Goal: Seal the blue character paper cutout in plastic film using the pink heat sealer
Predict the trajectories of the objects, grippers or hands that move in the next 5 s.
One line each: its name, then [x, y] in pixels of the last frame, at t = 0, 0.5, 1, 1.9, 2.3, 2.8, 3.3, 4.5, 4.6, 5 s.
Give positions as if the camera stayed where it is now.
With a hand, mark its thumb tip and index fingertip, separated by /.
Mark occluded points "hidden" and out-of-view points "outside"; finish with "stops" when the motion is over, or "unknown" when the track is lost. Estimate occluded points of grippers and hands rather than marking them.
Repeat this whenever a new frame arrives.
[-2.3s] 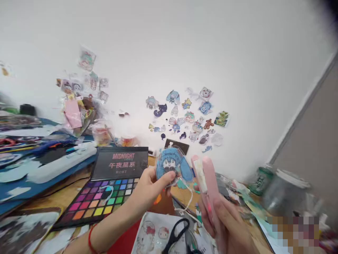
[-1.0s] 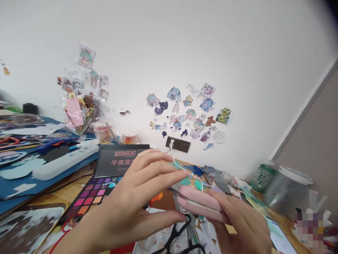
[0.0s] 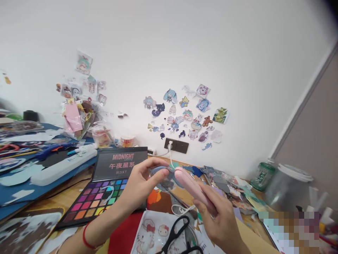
blue character cutout in clear film: [168, 179] [163, 194] [157, 213] [173, 238] [172, 226] [183, 185] [181, 184] [174, 186] [174, 187] [178, 191]
pink heat sealer: [194, 190] [187, 210] [189, 215] [192, 208] [188, 202] [205, 189] hidden [216, 204] [221, 205] [223, 203]
left hand: [167, 169]/[167, 166] [169, 216]/[170, 202] [175, 232]/[169, 207] [186, 208]/[170, 214] [181, 203]/[167, 208] [181, 184]/[183, 188] [179, 178]/[181, 184] [168, 174]/[172, 176] [169, 174]/[171, 179] [172, 179]/[176, 181]
right hand: [198, 199]/[197, 185] [202, 215]/[193, 200] [207, 218]/[196, 202] [203, 184]/[206, 211] [201, 186]/[199, 204] [203, 177]/[202, 201] unknown

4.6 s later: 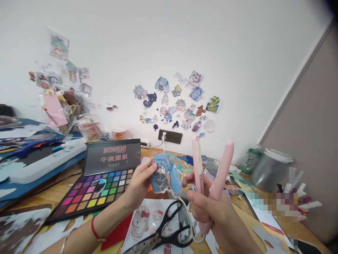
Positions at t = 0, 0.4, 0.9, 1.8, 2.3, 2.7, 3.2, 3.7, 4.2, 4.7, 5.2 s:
blue character cutout in clear film: [165, 174] [169, 178] [170, 180] [172, 184] [174, 189] [172, 176] [173, 172] [174, 176] [172, 176] [159, 183] [157, 191]
pink heat sealer: [209, 187] [211, 185] [210, 186] [224, 177] [210, 175] [213, 169] [199, 171] [196, 173] [197, 173] [190, 186] [188, 192]
left hand: [159, 163]/[162, 167] [162, 167]/[167, 169] [164, 169]/[167, 173] [162, 173]/[165, 180] [162, 179]/[166, 182] [159, 172]/[163, 173] [166, 165]/[165, 175] [166, 170]/[162, 184] [166, 169]/[163, 182] [168, 192]/[174, 165] [171, 203]/[173, 186]
right hand: [189, 190]/[188, 181] [188, 189]/[190, 178] [188, 190]/[188, 181] [202, 180]/[198, 170] [194, 195]/[194, 179] [210, 172]/[201, 185] [204, 171]/[206, 193] [199, 175]/[200, 192] [197, 174]/[203, 193] [192, 194]/[195, 180] [197, 202]/[199, 183]

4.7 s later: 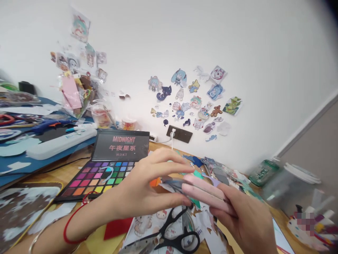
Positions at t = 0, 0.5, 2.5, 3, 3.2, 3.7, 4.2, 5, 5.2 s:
blue character cutout in clear film: [174, 186] [172, 195] [167, 207] [166, 197] [165, 189] [152, 181] [147, 175] [153, 174] [169, 161]
pink heat sealer: [208, 195] [208, 203] [193, 214] [192, 201] [191, 192] [175, 181] [170, 173] [175, 173] [190, 163]
left hand: [188, 201]/[197, 170] [190, 214]/[194, 194] [178, 187]/[172, 190] [176, 175]/[171, 181] [174, 169]/[169, 175] [165, 161]/[161, 164] [158, 154]/[156, 157] [163, 149]/[164, 153] [168, 152]/[171, 151]
right hand: [211, 205]/[213, 188] [217, 216]/[218, 193] unknown

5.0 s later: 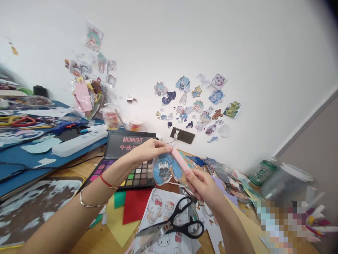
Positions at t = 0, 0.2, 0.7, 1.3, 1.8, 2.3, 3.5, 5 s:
blue character cutout in clear film: [166, 169] [179, 157] [180, 152] [184, 156] [181, 156] [183, 157] [184, 159] [188, 190]
pink heat sealer: [184, 167] [196, 159] [206, 171] [213, 173] [212, 168] [212, 168] [208, 163] [192, 176]
left hand: [174, 148]/[173, 151] [180, 149]/[181, 149] [181, 148]/[182, 152] [186, 154]/[187, 153] [183, 149]/[184, 151] [184, 151]/[183, 152] [185, 153]/[185, 153] [186, 176]/[181, 180]
right hand: [186, 170]/[190, 184] [197, 163]/[195, 176] [210, 162]/[195, 172] [217, 166]/[201, 174] [212, 166]/[206, 176] [215, 167]/[203, 174] [211, 168]/[203, 176] [203, 163]/[206, 180]

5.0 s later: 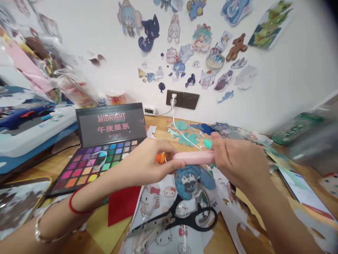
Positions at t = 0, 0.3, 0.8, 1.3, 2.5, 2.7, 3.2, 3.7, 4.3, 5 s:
blue character cutout in clear film: [191, 181] [194, 185] [193, 182] [198, 172] [197, 153] [198, 154] [202, 155] [200, 157] [201, 159] [205, 162]
pink heat sealer: [196, 158] [198, 159] [201, 155] [210, 147] [217, 142] [219, 141] [225, 137] [226, 143] [262, 146] hidden
left hand: [185, 162]/[179, 167] [188, 163]/[176, 172] [190, 159]/[181, 167] [194, 148]/[188, 147] [193, 156]/[192, 153] [193, 156]/[193, 153] [197, 159]/[202, 152] [194, 159]/[200, 157] [196, 158]/[200, 156] [196, 160]/[199, 158]
right hand: [214, 136]/[220, 158] [218, 137]/[218, 154] [221, 136]/[218, 152] [233, 130]/[220, 150] [233, 135]/[234, 156] [239, 129]/[235, 158] [259, 121]/[229, 146] [235, 123]/[240, 157] [292, 114]/[225, 141] [248, 155]/[252, 145]

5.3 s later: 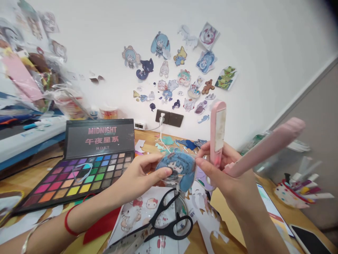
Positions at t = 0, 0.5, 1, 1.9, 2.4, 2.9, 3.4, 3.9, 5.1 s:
blue character cutout in clear film: [177, 168] [179, 173] [179, 182] [176, 182] [160, 158] [161, 172] [161, 181] [146, 170] [168, 210]
pink heat sealer: [238, 152] [227, 151] [216, 155] [218, 156] [218, 162] [201, 158] [195, 164] [195, 189] [177, 178]
left hand: [173, 170]/[177, 163] [176, 174]/[177, 175] [179, 183]/[174, 187] [173, 182]/[174, 179] [156, 154]/[162, 154] [158, 166]/[165, 166] [160, 176]/[162, 182] [157, 213]/[158, 147] [167, 179]/[152, 189]
right hand: [199, 158]/[202, 151] [199, 159]/[200, 153] [195, 163]/[200, 164] [194, 165]/[196, 160] [214, 157]/[201, 159] [204, 157]/[209, 184] [197, 163]/[194, 178] [197, 201]/[206, 173] [194, 159]/[194, 181]

